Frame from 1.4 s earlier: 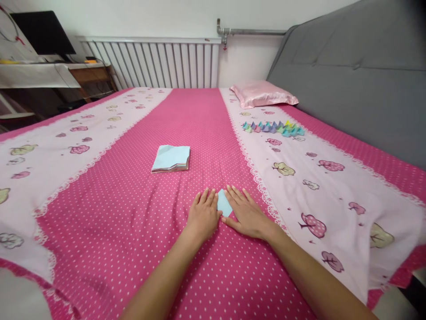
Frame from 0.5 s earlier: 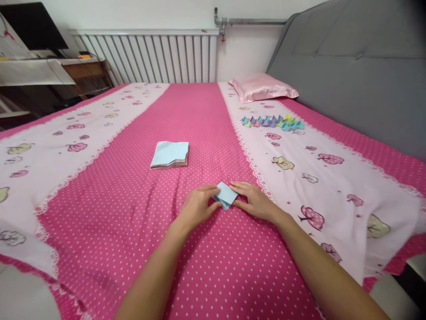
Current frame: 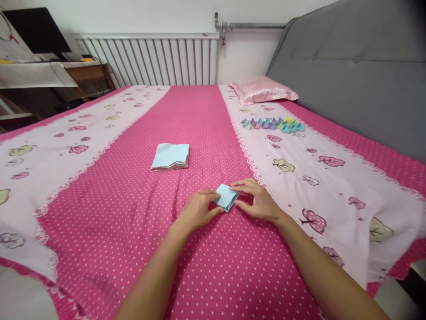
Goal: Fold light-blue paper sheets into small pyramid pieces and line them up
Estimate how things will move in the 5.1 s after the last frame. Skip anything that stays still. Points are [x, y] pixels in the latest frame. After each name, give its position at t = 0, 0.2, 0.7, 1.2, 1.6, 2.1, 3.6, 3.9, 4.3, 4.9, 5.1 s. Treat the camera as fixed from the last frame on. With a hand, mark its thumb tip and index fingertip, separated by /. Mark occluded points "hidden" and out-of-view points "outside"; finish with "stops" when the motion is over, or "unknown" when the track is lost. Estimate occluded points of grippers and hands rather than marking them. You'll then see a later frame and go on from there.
light-blue folded paper: [226, 197] [226, 197] [225, 198] [225, 198] [226, 197] [227, 198] [224, 189] [225, 191] stops
left hand: [224, 209]/[224, 201] [223, 207]/[224, 203] [216, 196]/[215, 200] [215, 196]/[217, 196] [222, 196]/[223, 195] [222, 197]/[223, 195] [220, 197]/[220, 196] [227, 196]/[225, 195] [229, 197]/[226, 197] [231, 198]/[229, 197] [232, 202]/[229, 198]
right hand: [236, 201]/[228, 189] [233, 203]/[228, 193] [233, 194]/[235, 196] [234, 193]/[229, 190] [231, 193]/[228, 194] [228, 195]/[229, 192] [233, 189]/[229, 192] [230, 194]/[229, 181] [229, 197]/[228, 177] [233, 196]/[228, 198] [228, 197]/[227, 193]

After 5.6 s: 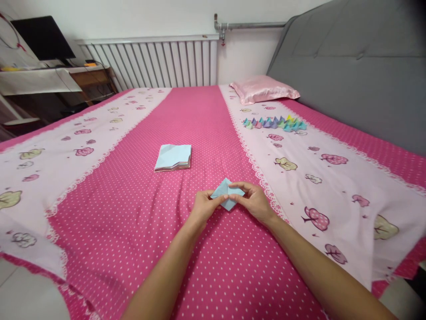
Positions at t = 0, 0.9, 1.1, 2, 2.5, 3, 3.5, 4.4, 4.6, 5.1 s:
left hand: [230, 196]/[228, 200] [224, 188]/[227, 198] [233, 201]/[227, 198] [228, 198]/[226, 198] [231, 198]/[227, 190] [231, 196]/[228, 195] [232, 196]/[229, 197] [232, 193]/[231, 200] [227, 191]/[228, 196] [228, 193]/[226, 191]
right hand: [230, 196]/[228, 187] [236, 189]/[231, 179] [237, 189]/[231, 184] [233, 197]/[230, 188] [233, 195]/[230, 191] [233, 195]/[231, 199] [232, 196]/[231, 201] [231, 196]/[233, 194] [233, 194]/[232, 187] [234, 194]/[230, 189]

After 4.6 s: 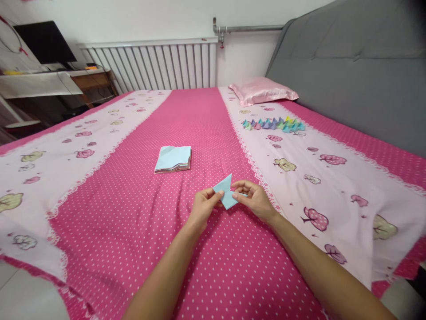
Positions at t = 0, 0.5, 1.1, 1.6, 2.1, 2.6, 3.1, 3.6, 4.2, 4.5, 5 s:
light-blue folded paper: [226, 192] [230, 196] [231, 199] [231, 199] [233, 196] [232, 197] [233, 195] [236, 197] [235, 196] [232, 193] [229, 190]
right hand: [232, 195]/[231, 188] [233, 195]/[229, 190] [238, 196]/[230, 199] [237, 197]/[233, 190] [234, 195]/[232, 196] [236, 195]/[234, 197] [236, 193]/[235, 194] [234, 197]/[232, 197] [238, 195]/[230, 195] [236, 194]/[231, 188] [231, 195]/[233, 192]

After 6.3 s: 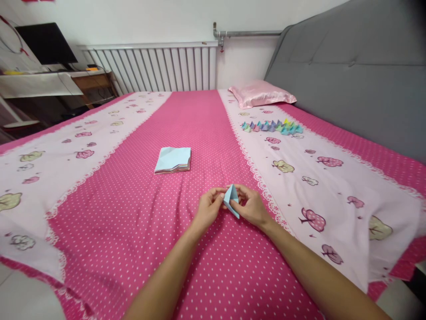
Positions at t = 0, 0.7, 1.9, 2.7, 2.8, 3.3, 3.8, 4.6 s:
light-blue folded paper: [231, 199] [230, 200] [230, 201] [226, 199] [226, 197] [226, 191] [227, 194] [228, 196]
left hand: [228, 194]/[229, 192] [236, 201]/[235, 196] [224, 200]/[229, 194] [223, 195]/[226, 188] [225, 193]/[225, 187] [227, 193]/[222, 180] [228, 196]/[225, 190] [225, 197]/[226, 194]
right hand: [228, 201]/[226, 188] [233, 196]/[230, 193] [232, 198]/[230, 199] [234, 197]/[225, 192] [235, 197]/[224, 193] [230, 194]/[227, 188] [230, 193]/[231, 186] [230, 195]/[226, 189]

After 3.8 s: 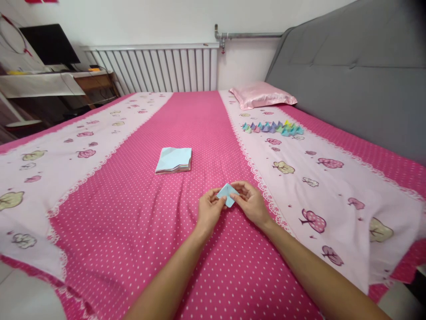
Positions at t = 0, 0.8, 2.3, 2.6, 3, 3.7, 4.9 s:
left hand: [229, 196]/[225, 191] [225, 198]/[227, 194] [228, 203]/[227, 191] [224, 204]/[225, 192] [221, 202]/[225, 197] [222, 192]/[221, 198] [223, 193]/[224, 193]
right hand: [231, 194]/[231, 186] [231, 196]/[227, 190] [235, 200]/[237, 198] [235, 201]/[228, 197] [235, 202]/[228, 197] [232, 194]/[232, 196] [230, 193]/[231, 193]

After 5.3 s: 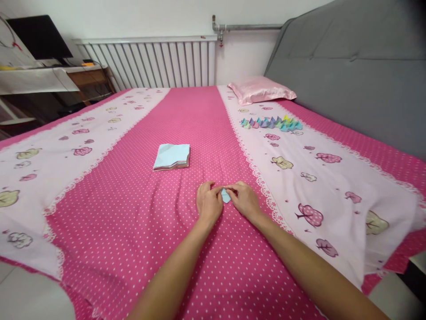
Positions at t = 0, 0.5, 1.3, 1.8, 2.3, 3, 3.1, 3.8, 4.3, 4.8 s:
light-blue folded paper: [226, 195] [227, 195] [227, 194] [226, 187] [228, 193] [225, 187] [224, 186] [224, 189] stops
left hand: [219, 192]/[223, 187] [222, 193]/[224, 188] [215, 196]/[223, 187] [224, 190]/[226, 192] [227, 193]/[228, 189] [228, 190]/[222, 180] [226, 190]/[222, 182] [227, 190]/[224, 185] stops
right hand: [228, 189]/[225, 188] [229, 193]/[224, 188] [235, 196]/[223, 187] [229, 190]/[226, 190] [233, 190]/[227, 188] [229, 189]/[231, 183] [229, 189]/[230, 182] stops

